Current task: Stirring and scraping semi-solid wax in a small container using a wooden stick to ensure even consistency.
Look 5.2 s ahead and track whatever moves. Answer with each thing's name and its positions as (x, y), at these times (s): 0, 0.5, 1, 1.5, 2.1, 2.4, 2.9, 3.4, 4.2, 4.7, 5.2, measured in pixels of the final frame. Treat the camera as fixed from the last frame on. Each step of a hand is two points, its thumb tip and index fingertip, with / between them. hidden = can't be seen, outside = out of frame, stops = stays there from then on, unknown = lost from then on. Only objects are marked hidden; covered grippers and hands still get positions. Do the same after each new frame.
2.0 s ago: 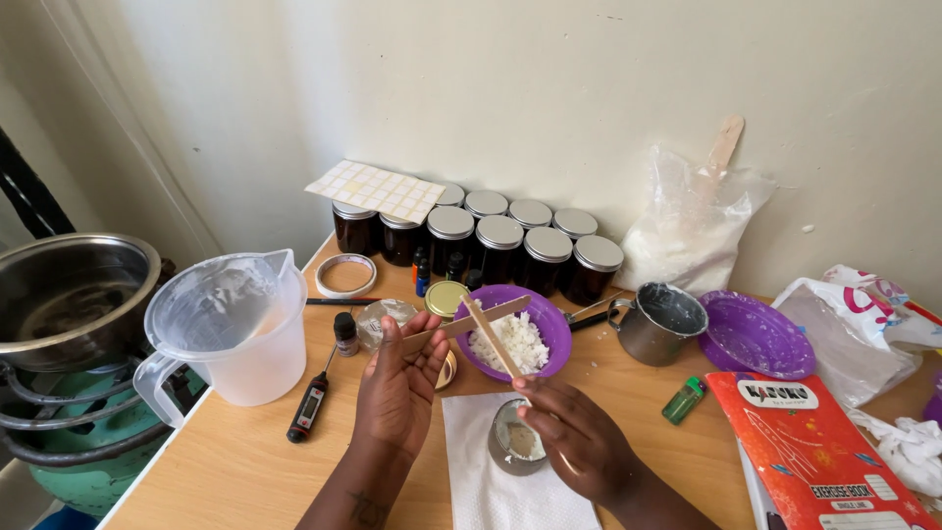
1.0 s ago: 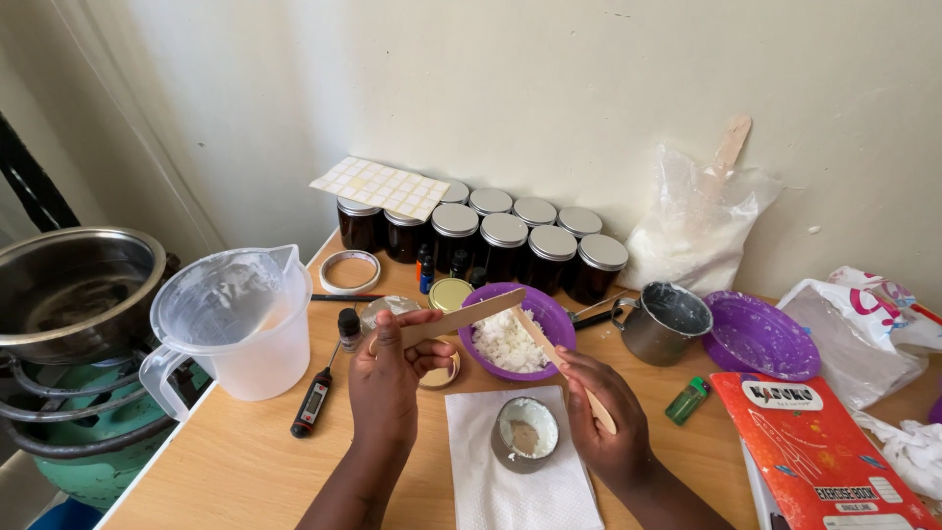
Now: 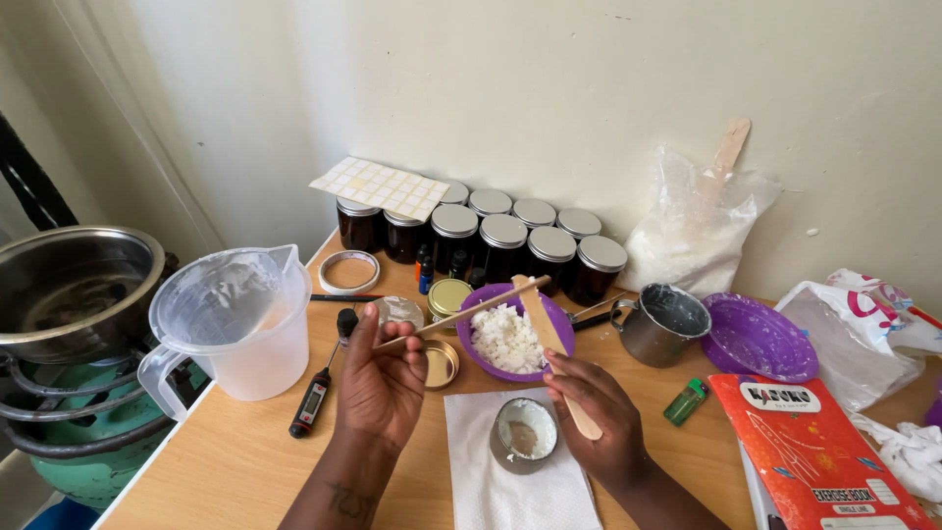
wooden craft stick: (462, 314) (481, 333) (473, 332) (449, 322) (480, 334) (470, 328) (486, 336) (455, 325) (476, 333) (492, 336) (474, 327)
wooden craft stick: (556, 355) (541, 363) (532, 381) (552, 379) (566, 358) (563, 366) (570, 361) (574, 368) (579, 369) (581, 374) (586, 358)
left hand: (372, 306)/(389, 329) (440, 327)/(454, 325) (453, 334)/(466, 330) (434, 326)/(446, 322) (458, 341)/(471, 340) (454, 337)/(468, 329) (463, 344)/(475, 339) (439, 331)/(450, 325) (470, 352)/(476, 340) (480, 355)/(486, 345) (458, 346)/(468, 329)
right hand: (549, 395)/(542, 378) (533, 404)/(528, 393) (528, 418)/(524, 412) (550, 411)/(543, 408) (561, 384)/(559, 372) (559, 393)/(557, 375) (580, 381)/(569, 363) (599, 396)/(586, 384) (581, 399)/(590, 405) (588, 399)/(595, 407) (605, 376)/(607, 393)

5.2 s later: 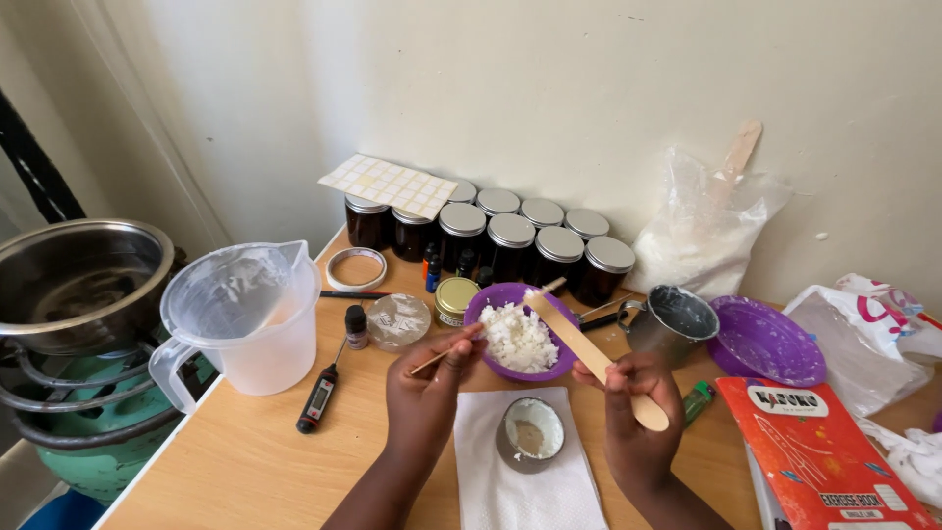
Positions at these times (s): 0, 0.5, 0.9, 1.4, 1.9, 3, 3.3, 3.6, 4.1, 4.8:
wooden craft stick: (483, 327) (541, 363) (518, 345) (483, 329) (472, 326) (460, 313) (461, 302) (460, 312) (466, 327) (473, 343)
wooden craft stick: (595, 359) (595, 352) (592, 360) (589, 368) (599, 350) (580, 347) (578, 350) (577, 349) (537, 368) (552, 360)
left hand: (467, 345)/(476, 329) (523, 377)/(533, 374) (502, 363)/(507, 359) (467, 343)/(475, 334) (446, 351)/(451, 337) (427, 340)/(413, 309) (419, 316)/(422, 298) (419, 336)/(425, 330) (433, 336)/(435, 345) (444, 352)/(447, 360)
right hand: (614, 378)/(616, 395) (606, 366)/(611, 388) (603, 377)/(610, 401) (605, 380)/(614, 404) (605, 387)/(619, 364) (586, 371)/(576, 350) (584, 371)/(571, 354) (582, 376)/(572, 357) (551, 407)/(531, 390) (562, 398)/(549, 381)

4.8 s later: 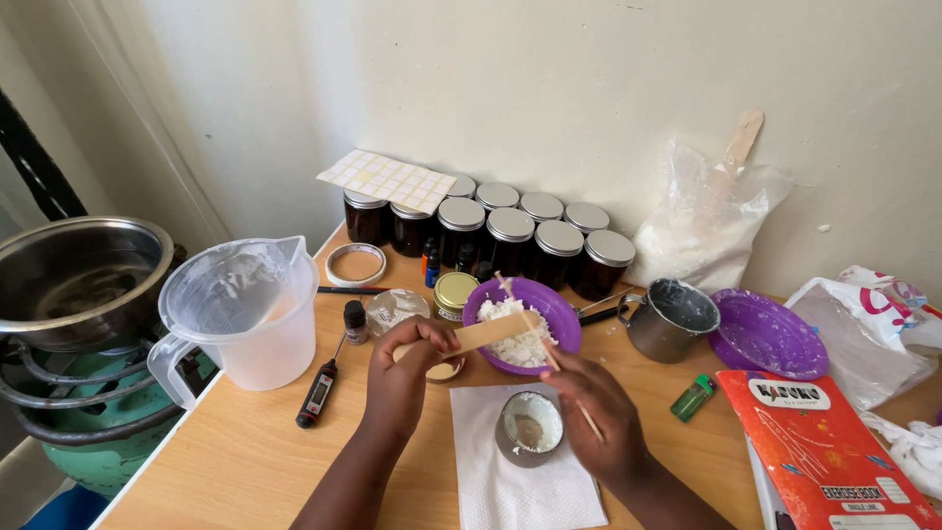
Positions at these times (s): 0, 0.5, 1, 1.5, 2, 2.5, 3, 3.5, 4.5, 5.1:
wooden craft stick: (469, 337) (487, 345) (475, 332) (502, 341) (481, 327) (442, 309) (480, 325) (467, 313) stops
wooden craft stick: (549, 353) (592, 338) (625, 339) (617, 314) (614, 320) (614, 325) (617, 320) (638, 319) (611, 369) (599, 370)
white paper towel: (525, 461) (525, 461) (525, 461) (525, 461) (525, 461) (525, 461) (525, 461) (525, 461) (541, 473) (529, 472)
left hand: (441, 346)/(443, 355) (461, 369)/(467, 370) (452, 353)/(454, 359) (465, 377)/(492, 359) (456, 357)/(471, 352) (400, 315)/(402, 310) (436, 324)/(446, 309) (428, 316)/(424, 312) (534, 482)/(523, 394) (543, 485)/(543, 396)
right hand: (560, 391)/(546, 375) (619, 341)/(615, 342) (660, 328)/(654, 343) (636, 322)/(644, 319) (631, 322)/(631, 318) (644, 315)/(640, 320) (653, 313)/(642, 321) (680, 311)/(668, 318) (652, 331)/(617, 325) (649, 325)/(618, 360)

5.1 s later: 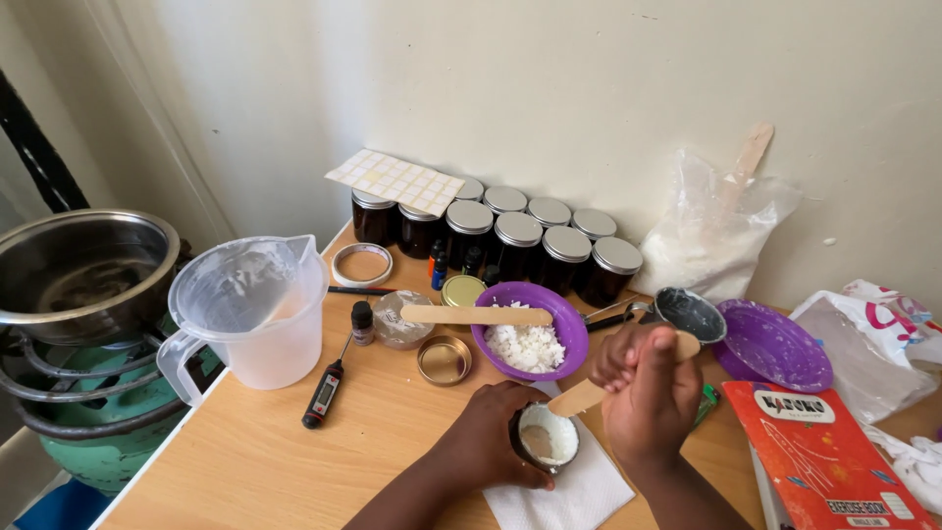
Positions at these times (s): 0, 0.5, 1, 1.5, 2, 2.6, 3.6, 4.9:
wooden craft stick: (614, 378) (598, 411) (590, 424) (589, 420) (601, 404) (601, 379) (579, 439) (578, 408)
left hand: (550, 491)/(550, 402) (544, 492)/(549, 403) (541, 486)/(549, 410) (543, 485)/(551, 408) (541, 487)/(550, 408) (549, 508)/(546, 402) (530, 495)/(550, 424) (528, 495)/(546, 418)
right hand: (666, 335)/(632, 369) (668, 423)/(601, 423) (621, 438)/(582, 437) (620, 434)/(580, 437) (637, 414)/(597, 421) (671, 341)/(619, 366) (598, 454)/(570, 450) (604, 411)/(575, 420)

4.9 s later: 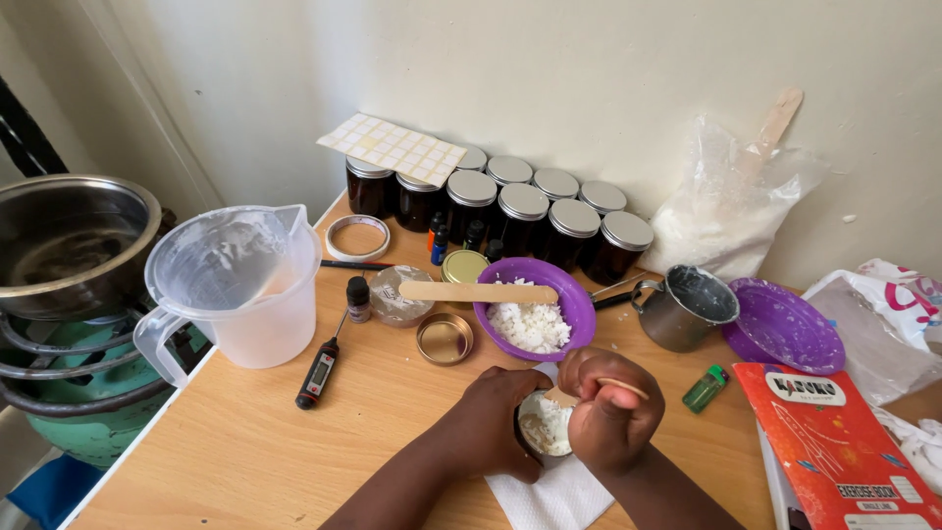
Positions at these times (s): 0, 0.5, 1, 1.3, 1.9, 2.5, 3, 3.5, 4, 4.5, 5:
wooden craft stick: (590, 390) (592, 387) (588, 375) (594, 365) (609, 363) (639, 371) (633, 376) (631, 368) (632, 372) (612, 404) (595, 389)
left hand: (532, 475)/(551, 397) (534, 476)/(550, 399) (534, 474)/(550, 397) (534, 475)/(552, 396) (545, 486)/(553, 396) (533, 476)/(555, 393) (556, 483)/(555, 389) (558, 484)/(555, 394) (558, 483)/(556, 394) (552, 479)/(556, 397) (551, 478)/(559, 394)
right hand: (621, 395)/(586, 402) (624, 378)/(583, 390) (629, 348)/(591, 369) (639, 328)/(597, 353) (684, 309)/(631, 336) (715, 342)/(651, 364) (690, 358)/(633, 381) (702, 343)/(644, 366) (697, 350)/(639, 374) (646, 422)/(601, 421) (616, 375)/(584, 403)

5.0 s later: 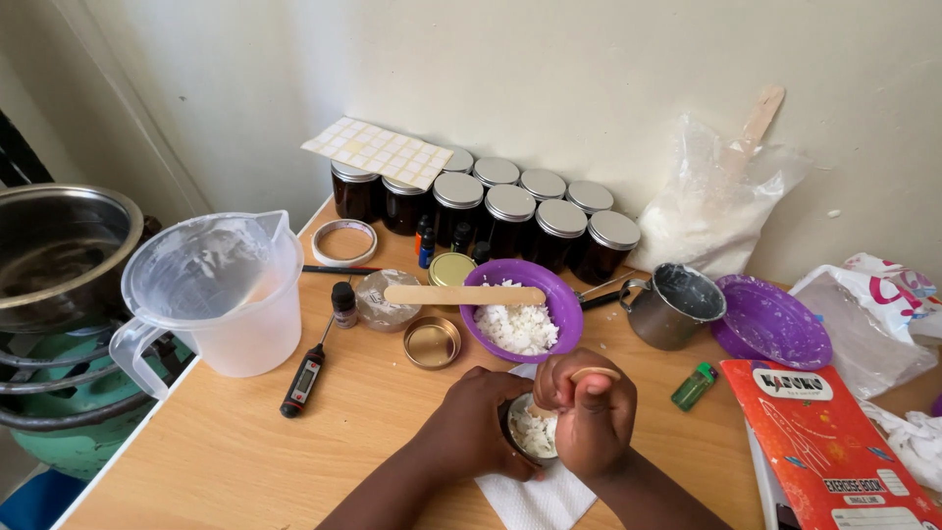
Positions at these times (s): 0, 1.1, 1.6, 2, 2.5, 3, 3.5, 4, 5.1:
wooden craft stick: (575, 392) (571, 421) (578, 390) (576, 374) (593, 362) (622, 365) (577, 429) (569, 436) (590, 372)
left hand: (537, 482)/(545, 397) (532, 481)/(548, 403) (534, 483)/(544, 397) (535, 483)/(536, 390) (513, 479)/(538, 387) (536, 493)/(537, 394) (522, 481)/(546, 399) stops
right hand: (595, 377)/(566, 406) (585, 434)/(558, 430) (603, 387)/(573, 399) (611, 354)/(576, 377) (652, 319)/(605, 346) (696, 331)/(638, 356) (589, 441)/(562, 442) (580, 448)/(561, 445) (633, 350)/(591, 374)

